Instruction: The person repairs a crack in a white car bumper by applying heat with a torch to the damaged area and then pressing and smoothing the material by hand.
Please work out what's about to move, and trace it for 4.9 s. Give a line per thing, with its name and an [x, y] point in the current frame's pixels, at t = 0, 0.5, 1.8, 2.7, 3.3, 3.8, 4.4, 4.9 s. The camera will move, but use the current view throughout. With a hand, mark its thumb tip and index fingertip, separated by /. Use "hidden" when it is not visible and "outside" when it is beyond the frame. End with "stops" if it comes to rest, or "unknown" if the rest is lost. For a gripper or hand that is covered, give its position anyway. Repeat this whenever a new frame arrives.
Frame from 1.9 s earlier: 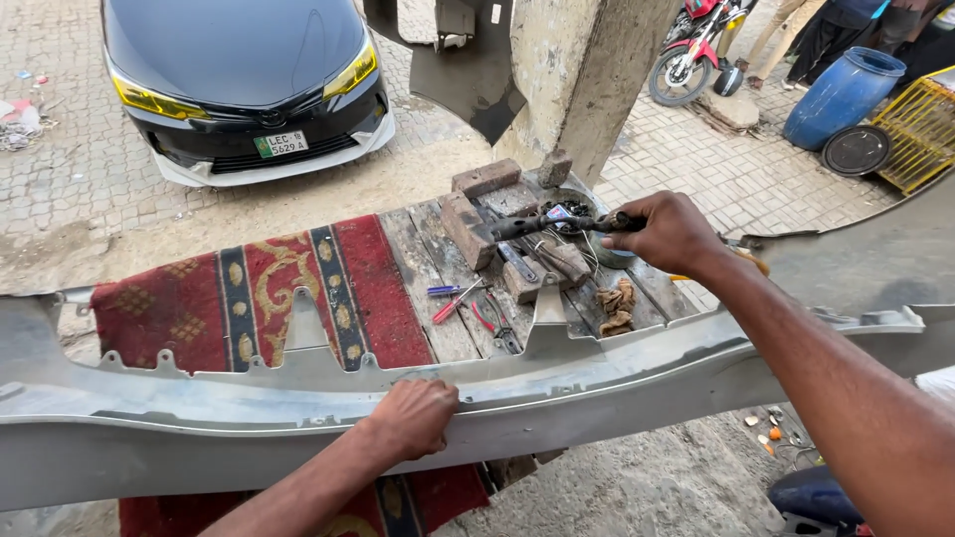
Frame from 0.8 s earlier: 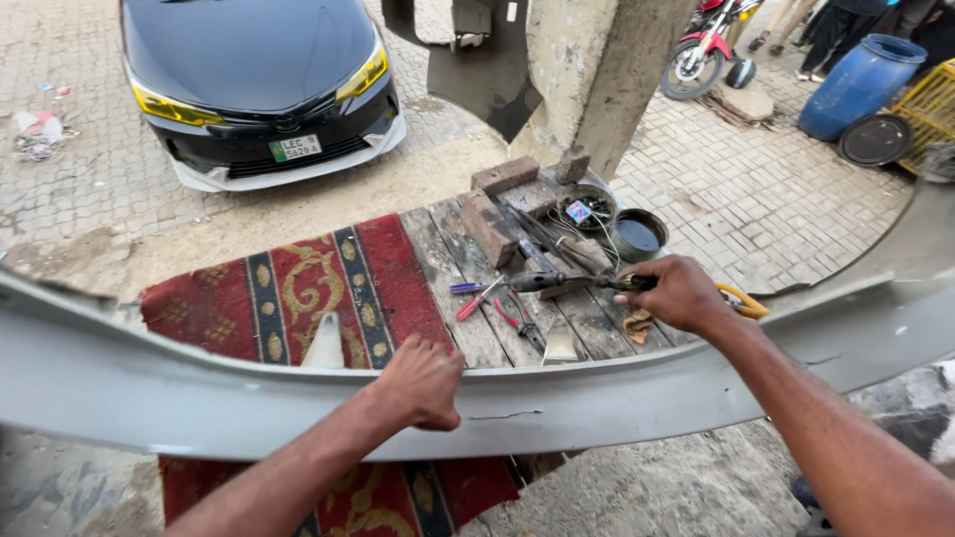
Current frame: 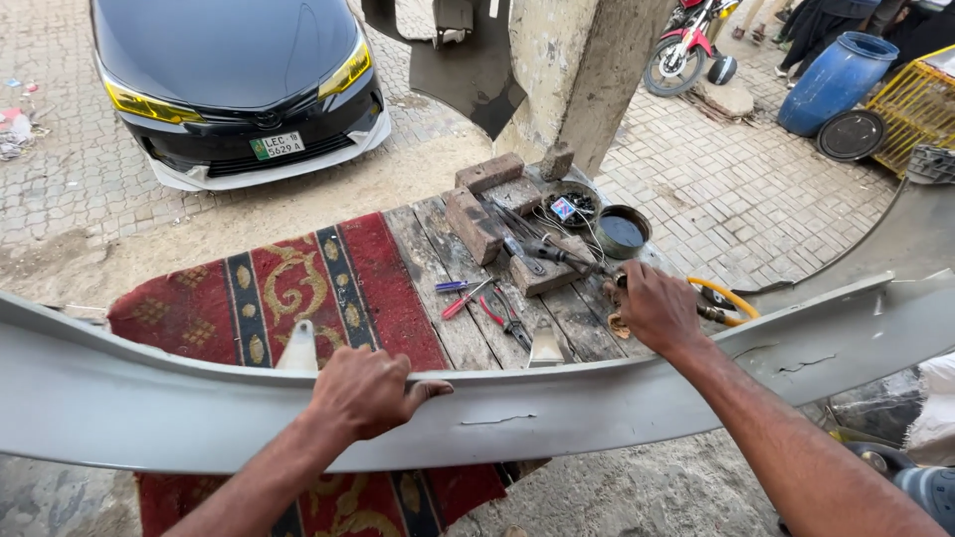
white car bumper: [492, 412] [491, 393] [412, 395] [411, 398] [408, 393] [416, 390] [410, 388] [408, 389]
gas torch with yellow hose: [597, 268] [622, 267] [540, 370] [479, 364] [462, 359] [506, 371] [445, 369] [443, 371]
left hand: [446, 388]/[389, 400] [443, 360]/[396, 344] [379, 437]/[361, 443] [341, 419]/[354, 418] [340, 418]/[345, 410] [330, 420]/[337, 410] [302, 424]/[311, 409] [297, 422]/[306, 409]
right hand: [605, 283]/[625, 275] [632, 294]/[643, 282] [560, 376]/[564, 370] [488, 377]/[504, 368] [470, 371]/[483, 365] [518, 374]/[529, 370] [454, 380]/[473, 375] [448, 379]/[465, 372]

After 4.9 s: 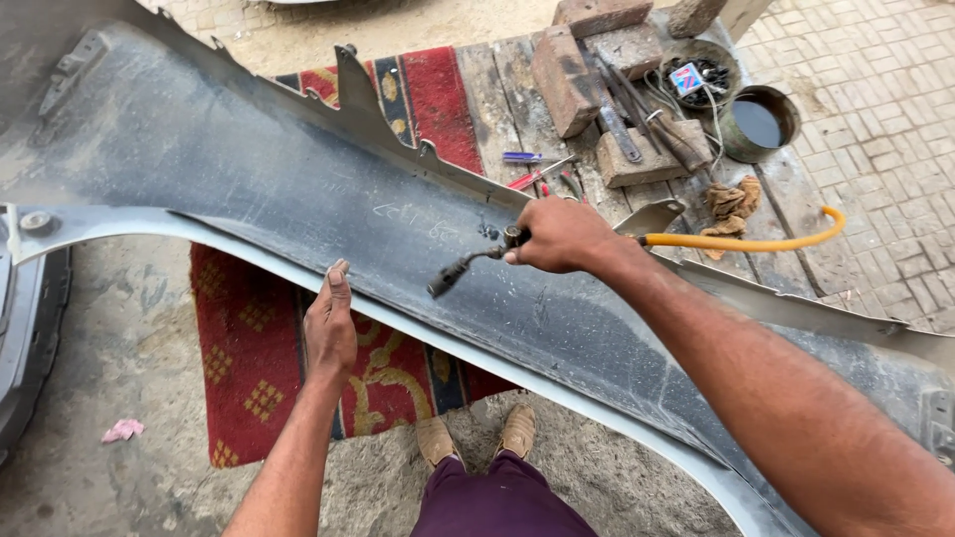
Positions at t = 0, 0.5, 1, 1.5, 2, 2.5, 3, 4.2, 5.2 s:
gas torch with yellow hose: [497, 252] [601, 290] [452, 249] [566, 276] [588, 290] [457, 253] [631, 297] [632, 295] [527, 263]
left hand: [332, 274]/[345, 261] [356, 279]/[363, 265] [334, 275]/[346, 260] [341, 278]/[354, 264] [345, 280]/[355, 264] [334, 275]/[343, 256] [347, 285]/[352, 265] [349, 288]/[356, 268] [334, 280]/[342, 258]
right hand: [501, 263]/[522, 258] [612, 292]/[634, 292] [454, 264]/[475, 259] [582, 277]/[597, 278] [604, 294]/[622, 298] [461, 267]/[484, 260] [648, 299]/[667, 301] [646, 293]/[669, 302] [536, 272]/[555, 278]

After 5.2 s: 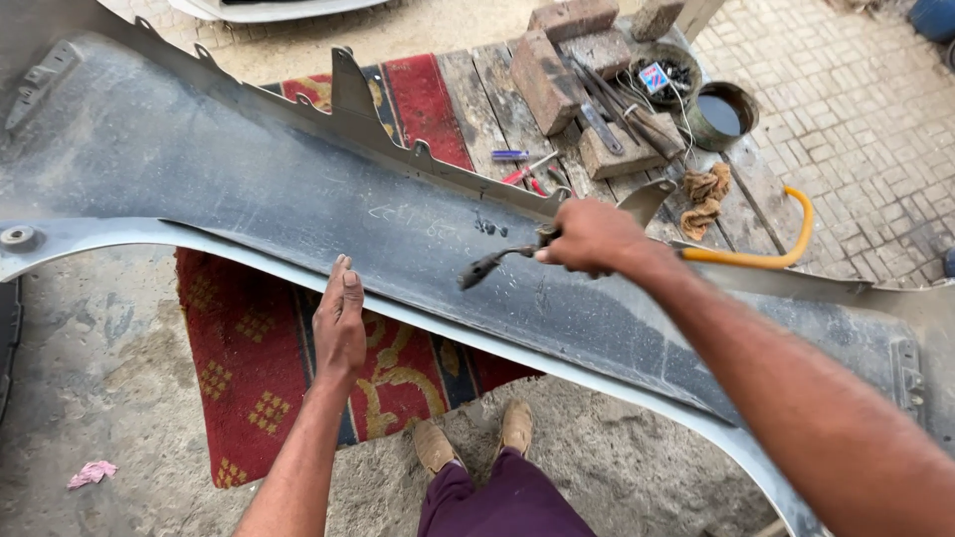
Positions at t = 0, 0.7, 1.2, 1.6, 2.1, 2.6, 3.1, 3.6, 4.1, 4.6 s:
white car bumper: [455, 261] [488, 248] [493, 246] [482, 254] [472, 258] stops
gas torch with yellow hose: [530, 251] [529, 249] [531, 256] [634, 283] [503, 258] [493, 256] [648, 297] [473, 253] [527, 261] [650, 253]
left hand: [349, 275]/[350, 257] [389, 276]/[371, 261] [386, 274]/[371, 260] [388, 283]/[374, 264] [353, 274]/[325, 252] [344, 275]/[323, 254] [377, 285]/[360, 257] [311, 273]/[332, 259] [357, 282]/[350, 281] [466, 229]/[459, 224]
right hand: [540, 259]/[558, 264] [539, 263]/[553, 262] [543, 265]/[560, 261] [650, 281]/[666, 284] [511, 270]/[524, 274] [502, 266]/[518, 266] [668, 297]/[683, 301] [478, 273]/[489, 268] [531, 278]/[545, 271] [665, 271]/[668, 256]

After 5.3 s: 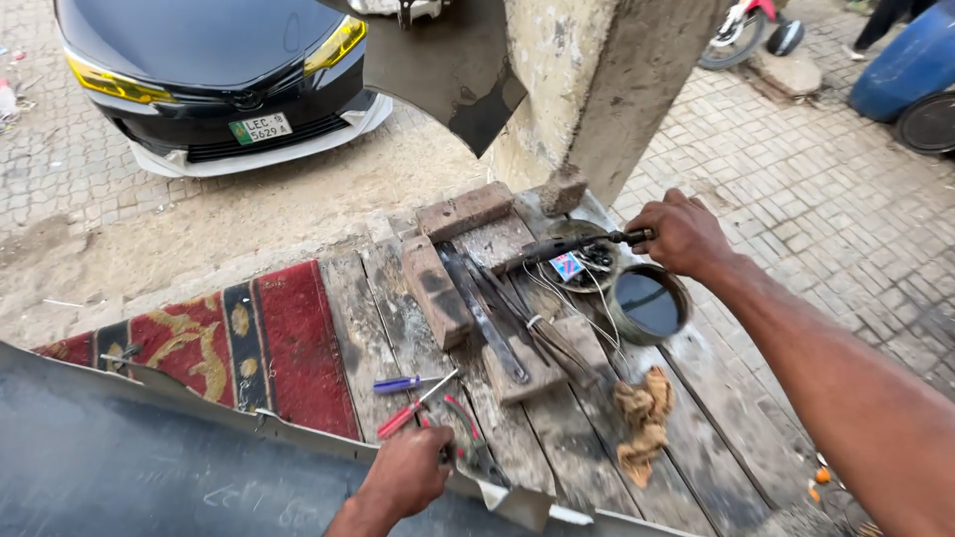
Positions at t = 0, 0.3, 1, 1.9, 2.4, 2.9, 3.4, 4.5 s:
white car bumper: [284, 500] [302, 470] [308, 497] [344, 526] [344, 526] [344, 526] [344, 526] [359, 525]
gas torch with yellow hose: [604, 239] [578, 216] [582, 211] [572, 206] [572, 206] [572, 206] [572, 206] hidden
purple-handled screwdriver: [406, 383] [406, 383] [406, 383] [406, 383] [406, 352] [218, 492] outside hidden
red-handled screwdriver: [413, 407] [413, 407] [413, 407] [413, 407] [428, 395] [419, 360] outside outside
left hand: [448, 472]/[446, 460] [444, 452]/[459, 447] [455, 448]/[464, 445] [439, 386]/[443, 379] [399, 366]/[393, 359] [188, 447]/[208, 427] outside outside
right hand: [634, 249]/[625, 232] [611, 213]/[589, 201] [587, 213]/[595, 205] [466, 353]/[464, 350] [445, 400]/[434, 395] [416, 367]/[414, 351] outside outside

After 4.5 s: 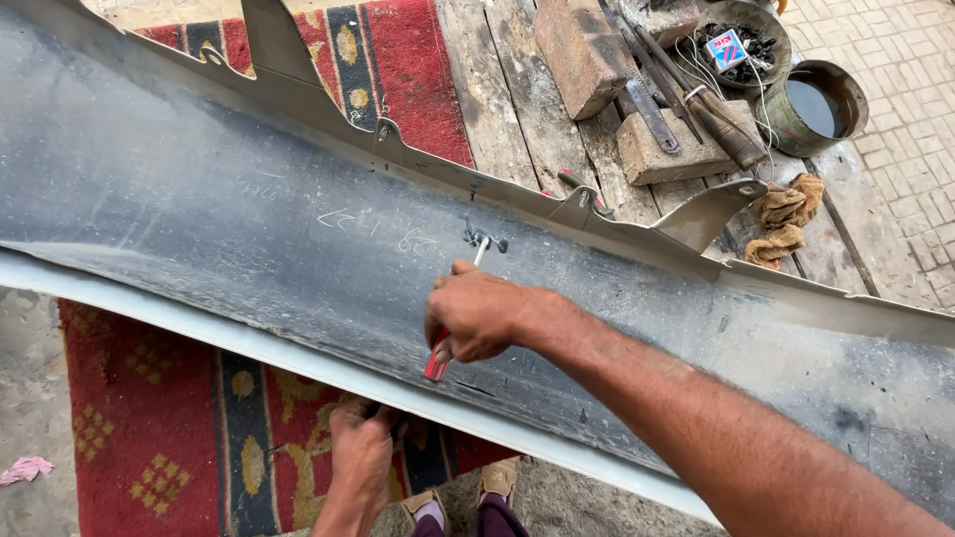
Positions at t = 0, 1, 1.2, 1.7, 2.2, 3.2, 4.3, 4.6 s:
white car bumper: [445, 291] [454, 289] [456, 290] [456, 288] [462, 287] stops
red-handled screwdriver: [455, 316] [454, 316] [453, 317] [474, 326] [481, 314] [505, 323] stops
left hand: [412, 393]/[408, 408] [416, 393]/[411, 392] [409, 405]/[416, 402] [413, 429]/[419, 415] [442, 404]/[445, 394] [431, 389]/[438, 401] [438, 402]/[444, 407] [440, 407]/[446, 404]
right hand: [441, 364]/[438, 359] [445, 355]/[449, 366] [447, 355]/[452, 366] [459, 364]/[471, 371] [463, 357]/[464, 362] [479, 367]/[479, 368] [491, 364]/[489, 370] [499, 361]/[502, 374]

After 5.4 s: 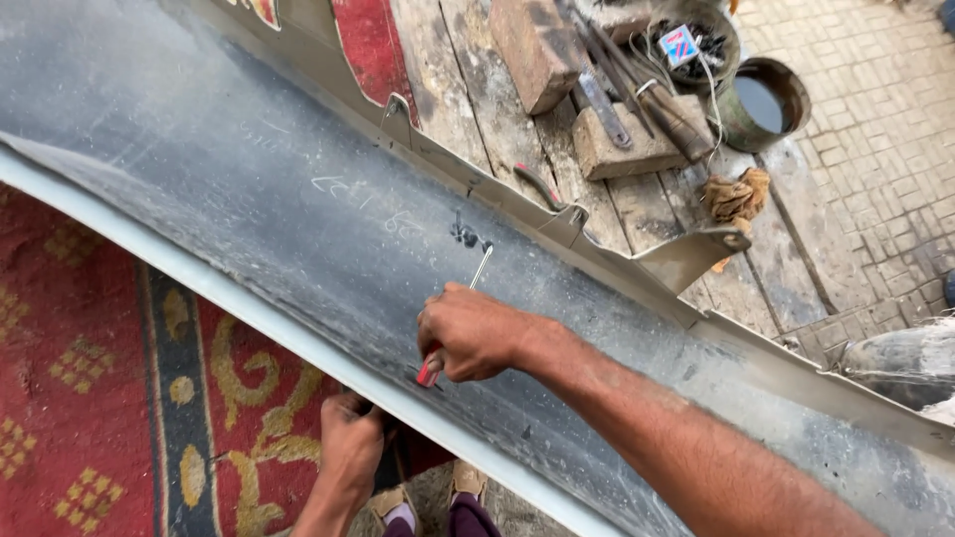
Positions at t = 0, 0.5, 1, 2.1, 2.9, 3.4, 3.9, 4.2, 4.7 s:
red-handled screwdriver: [452, 325] [468, 328] [475, 331] [473, 325] [474, 326] [465, 333] [479, 324] [467, 328] [477, 321]
left hand: [401, 402]/[405, 407] [407, 381]/[409, 412] [407, 391]/[407, 390] [403, 397]/[413, 387] [397, 404]/[408, 391] [400, 417]/[406, 413] [400, 404]/[410, 390] [399, 403]/[405, 412] [400, 408]/[410, 405]
right hand: [431, 372]/[438, 375] [432, 374]/[426, 369] [437, 363]/[431, 354] [440, 382]/[437, 365] [444, 377]/[446, 374] [449, 385]/[461, 386] [443, 372]/[439, 359] [443, 369]/[457, 365] [439, 371]/[438, 362]

